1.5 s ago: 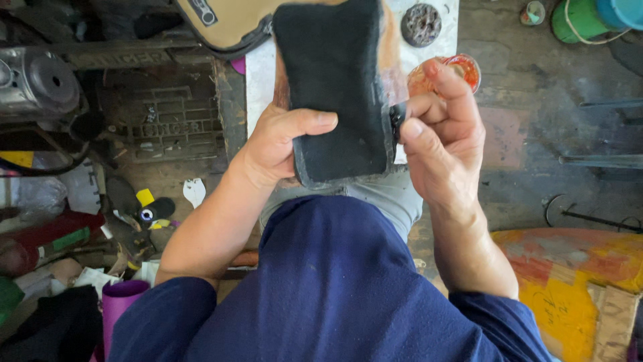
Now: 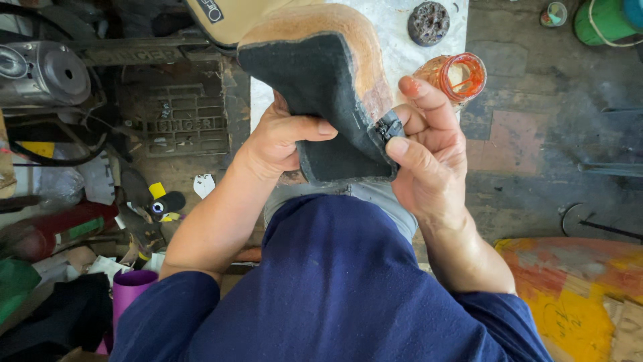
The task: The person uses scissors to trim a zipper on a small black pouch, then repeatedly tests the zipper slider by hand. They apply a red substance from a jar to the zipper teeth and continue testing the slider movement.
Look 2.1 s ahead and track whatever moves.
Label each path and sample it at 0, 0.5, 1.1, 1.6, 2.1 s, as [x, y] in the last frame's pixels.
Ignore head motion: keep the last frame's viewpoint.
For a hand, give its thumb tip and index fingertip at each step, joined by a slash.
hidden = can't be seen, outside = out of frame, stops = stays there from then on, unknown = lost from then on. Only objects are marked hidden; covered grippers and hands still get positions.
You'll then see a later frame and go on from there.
left hand: [329, 134]/[331, 87] [331, 133]/[334, 84] [340, 137]/[346, 110] [341, 133]/[350, 96] [346, 130]/[345, 68]
right hand: [396, 143]/[406, 83] [391, 151]/[407, 83] [398, 148]/[434, 85] [402, 141]/[446, 71] [398, 138]/[440, 75]

